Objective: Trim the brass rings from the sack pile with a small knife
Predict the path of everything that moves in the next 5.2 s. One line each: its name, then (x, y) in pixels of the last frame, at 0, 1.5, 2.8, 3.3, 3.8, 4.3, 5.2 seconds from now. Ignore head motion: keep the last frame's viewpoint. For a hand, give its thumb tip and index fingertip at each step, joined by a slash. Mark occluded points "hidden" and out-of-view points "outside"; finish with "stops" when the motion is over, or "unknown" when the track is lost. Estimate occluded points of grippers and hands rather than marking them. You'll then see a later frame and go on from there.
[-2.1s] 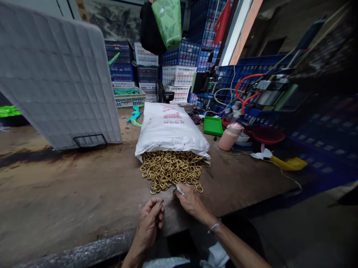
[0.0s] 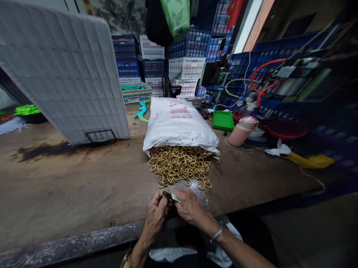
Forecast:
small knife with white handle: hidden (177, 191) (175, 197) (179, 193) (211, 181) (182, 192) (179, 195)
brass ring: (208, 185) (208, 185) (208, 185) (208, 185) (193, 190) (177, 195) (171, 200)

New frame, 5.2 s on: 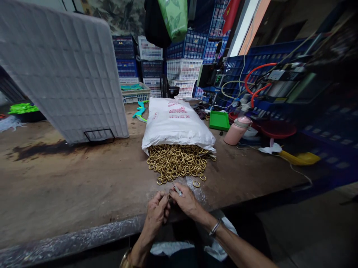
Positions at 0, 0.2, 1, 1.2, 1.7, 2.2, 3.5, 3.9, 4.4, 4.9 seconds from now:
small knife with white handle: (177, 191) (177, 190) (173, 196) (173, 197) (197, 180) (191, 184) (178, 199) (192, 181) (202, 177) (182, 186)
brass ring: (196, 184) (196, 184) (196, 184) (196, 184) (191, 187) (186, 191) (175, 200) (182, 199) hidden hidden
brass ring: (203, 178) (203, 178) (203, 178) (203, 178) (203, 178) (203, 178) (203, 178) (203, 178) (199, 180) (174, 197)
left hand: (169, 194)/(168, 201) (170, 194)/(170, 202) (167, 193)/(167, 198) (167, 195)/(167, 201) (168, 195)/(171, 200) (175, 197)/(174, 200) (177, 196)/(174, 202) (179, 200)/(179, 206) (172, 197)/(176, 198) unknown
right hand: (171, 191)/(172, 195) (171, 192)/(172, 196) (178, 203)/(172, 201) (180, 204)/(173, 200) (197, 184)/(197, 180) (190, 188)/(189, 189) (184, 207)/(178, 205) (196, 187)/(193, 184) (204, 181)/(202, 178) (175, 195)/(177, 196)

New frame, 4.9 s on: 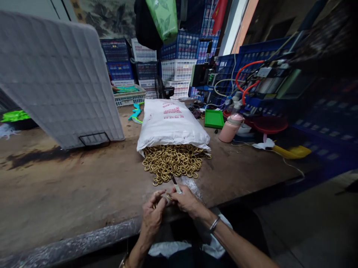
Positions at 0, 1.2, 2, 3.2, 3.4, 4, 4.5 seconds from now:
small knife with white handle: (177, 186) (174, 193) (175, 204) (196, 172) (196, 170) (184, 195) (180, 193)
brass ring: (168, 197) (168, 202) (169, 205) hidden hidden hidden hidden
brass ring: hidden hidden hidden hidden hidden (180, 200) (173, 201)
right hand: (170, 195)/(172, 196) (168, 195)/(170, 204) (177, 208)/(173, 209) (196, 173)/(197, 170) (196, 174)/(197, 170) (184, 198)/(183, 198) (175, 196)/(177, 204)

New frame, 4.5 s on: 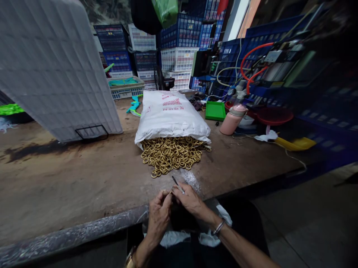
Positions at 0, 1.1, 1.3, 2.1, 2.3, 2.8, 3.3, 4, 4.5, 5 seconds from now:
small knife with white handle: (178, 185) (172, 194) (171, 194) (154, 175) (161, 178) (187, 172) (184, 172) (179, 174) (182, 172) (172, 182)
brass ring: (171, 193) (167, 194) (167, 195) (150, 201) (150, 212) hidden hidden hidden hidden hidden
brass ring: hidden hidden hidden hidden hidden (178, 176) (174, 179) (170, 177) (169, 179) (166, 182)
left hand: (173, 194)/(174, 198) (167, 191)/(168, 197) (168, 192)/(168, 197) (149, 197)/(152, 195) (149, 194)/(150, 201) (167, 182)/(165, 182) unknown
right hand: (173, 188)/(175, 195) (178, 201)/(173, 199) (179, 201)/(173, 198) (161, 179)/(159, 175) (168, 180)/(165, 177) (181, 173)/(182, 177) (176, 174)/(178, 178) (172, 175)/(174, 181) (175, 175)/(177, 181) (180, 188)/(174, 184)

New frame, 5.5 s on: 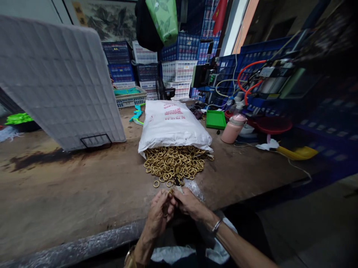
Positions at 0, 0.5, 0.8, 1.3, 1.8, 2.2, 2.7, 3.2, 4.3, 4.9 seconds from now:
small knife with white handle: (180, 187) (180, 187) (178, 188) (175, 191) (178, 191) (181, 189) (175, 199) (172, 183) (169, 191) (188, 187)
brass ring: hidden hidden hidden (163, 217) hidden hidden hidden (162, 228) (157, 230) (153, 225)
brass ring: (171, 194) (170, 192) (168, 193) (168, 195) (172, 200) (174, 202) (171, 200) (167, 210) (158, 223) hidden
left hand: (169, 191)/(171, 197) (167, 192)/(166, 193) (169, 194)/(169, 199) (168, 195)/(169, 200) (172, 198)/(171, 204) (173, 201)/(173, 206) (170, 199)/(171, 205) (166, 207)/(170, 211) (158, 207)/(160, 210) (155, 202)/(155, 207)
right hand: (172, 190)/(172, 201) (172, 189)/(175, 194) (170, 190)/(174, 196) (169, 195)/(168, 199) (172, 192)/(176, 200) (174, 189)/(178, 197) (183, 204)/(177, 202) (174, 186)/(172, 183) (176, 196)/(171, 189) (186, 189)/(184, 189)

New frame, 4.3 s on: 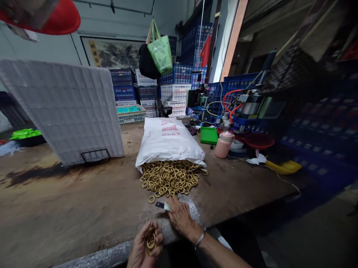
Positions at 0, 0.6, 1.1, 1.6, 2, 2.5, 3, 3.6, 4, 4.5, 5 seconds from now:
small knife with white handle: (164, 206) (183, 202) (176, 204) (177, 216) (181, 214) (180, 211) (172, 221) (148, 202) (153, 202) (166, 201) (166, 204)
brass ring: (150, 246) (146, 242) (151, 241) hidden hidden hidden hidden (144, 252) (140, 246) hidden hidden
brass ring: hidden (175, 209) (174, 210) (171, 219) (174, 219) (171, 217) (169, 220) hidden hidden hidden hidden
brass ring: (152, 199) (152, 199) (152, 199) (152, 199) (152, 199) (152, 199) (152, 199) (155, 204) (157, 207) (160, 213) (158, 214)
left hand: (153, 221)/(154, 225) (150, 216)/(150, 222) (155, 217)/(156, 221) (172, 217)/(173, 225) (176, 222)/(177, 227) (171, 217)/(170, 225) (168, 218)/(168, 226) (148, 225)/(150, 230) (143, 222)/(146, 226) (153, 215)/(154, 210) (159, 215)/(160, 221)
right hand: (171, 211)/(167, 204) (181, 203)/(179, 205) (178, 208)/(177, 205) (175, 218)/(176, 219) (175, 214)/(177, 222) (178, 214)/(177, 219) (179, 228)/(173, 224) (154, 206)/(152, 201) (154, 204)/(156, 203) (159, 208)/(162, 211) (159, 208)/(163, 219)

